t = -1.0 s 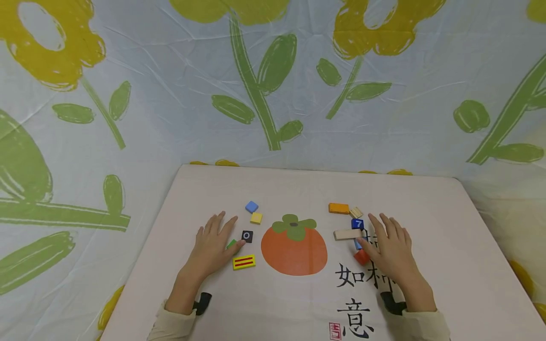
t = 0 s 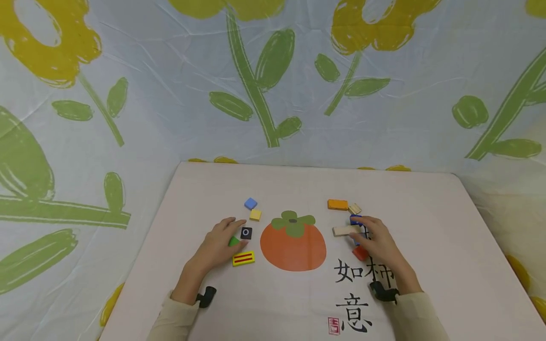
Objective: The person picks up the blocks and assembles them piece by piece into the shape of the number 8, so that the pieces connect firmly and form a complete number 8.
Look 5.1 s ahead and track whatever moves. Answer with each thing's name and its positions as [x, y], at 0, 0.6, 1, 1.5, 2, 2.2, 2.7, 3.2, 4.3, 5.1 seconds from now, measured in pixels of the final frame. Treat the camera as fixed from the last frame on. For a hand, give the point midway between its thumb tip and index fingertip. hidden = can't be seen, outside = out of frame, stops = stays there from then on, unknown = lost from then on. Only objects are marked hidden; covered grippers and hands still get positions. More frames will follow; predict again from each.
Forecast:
black block marked O: [247, 233] [247, 233] [247, 233] [246, 232] [246, 231] [248, 228] [261, 220] [279, 214] stops
long plain wooden block: [346, 230] [346, 230] [346, 230] [344, 230] [343, 229] [341, 227] [319, 225] [301, 224] stops
left hand: [247, 234] [246, 235] [247, 234] [247, 233] [247, 233] [248, 230] [262, 222] [280, 216] stops
right hand: [354, 228] [352, 230] [353, 231] [352, 230] [351, 230] [349, 229] [324, 228] [305, 225] [309, 225] [310, 225]

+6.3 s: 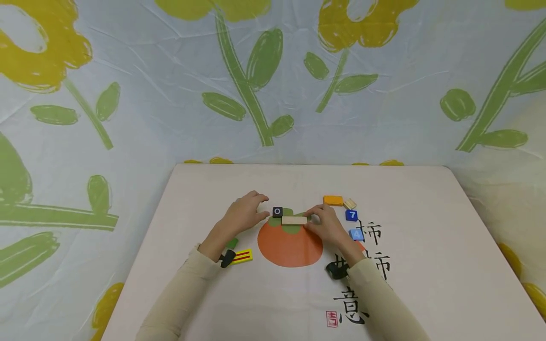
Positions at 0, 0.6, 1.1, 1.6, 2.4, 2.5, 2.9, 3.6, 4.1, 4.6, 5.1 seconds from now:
green square block: [232, 243] [232, 243] [232, 243] [232, 243] [230, 242] [230, 242] [230, 241] [249, 229] [267, 230] [276, 231] [278, 231]
left hand: [269, 209] [230, 225] [227, 235] [228, 242] [230, 244] [230, 244] [229, 243] [249, 233] [268, 232] [278, 234] [279, 234]

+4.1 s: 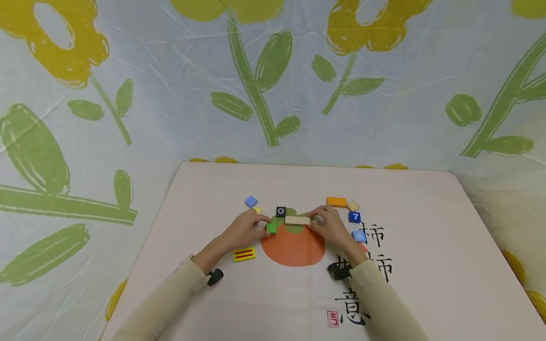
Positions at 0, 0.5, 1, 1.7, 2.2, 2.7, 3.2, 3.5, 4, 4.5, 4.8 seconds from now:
right hand: [309, 223] [309, 223] [309, 222] [309, 222] [309, 222] [309, 222] [309, 222] [309, 221] [316, 217] [331, 215] [343, 214]

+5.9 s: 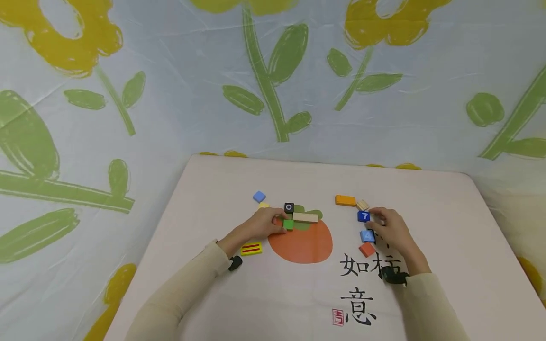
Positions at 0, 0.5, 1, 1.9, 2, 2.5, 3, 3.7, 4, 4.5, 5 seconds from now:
dark blue block marked 7: [363, 216] [362, 215] [362, 215] [343, 209] [338, 208] [323, 207] stops
right hand: [371, 217] [369, 217] [369, 216] [349, 210] [345, 210] [329, 209] stops

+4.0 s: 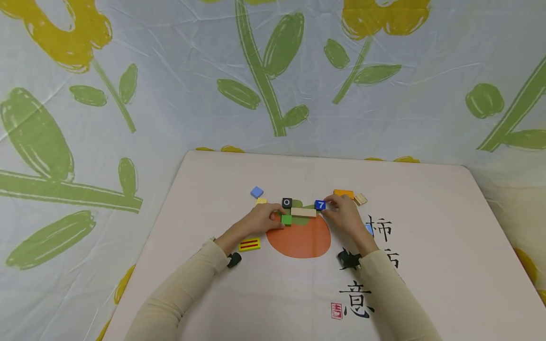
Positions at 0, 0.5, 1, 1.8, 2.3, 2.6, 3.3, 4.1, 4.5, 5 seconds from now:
small plain wooden square block: [361, 199] [361, 199] [361, 199] [361, 199] [361, 199] [361, 199] [360, 199] [356, 202] [340, 210] [330, 216]
right hand: [325, 207] [326, 207] [326, 207] [352, 198] [366, 197] [371, 197] [366, 199] [362, 204] [346, 212] [335, 218]

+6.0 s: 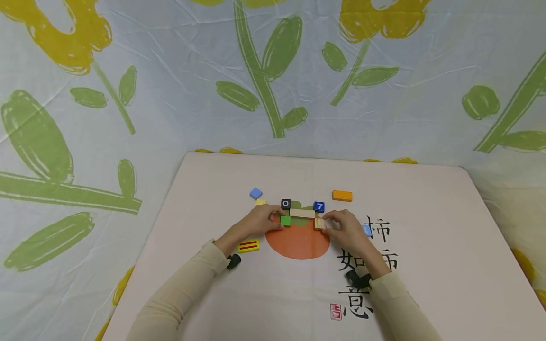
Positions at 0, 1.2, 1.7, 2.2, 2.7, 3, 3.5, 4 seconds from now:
left hand: [286, 224] [286, 224] [286, 224] [286, 223] [273, 215] [264, 208] stops

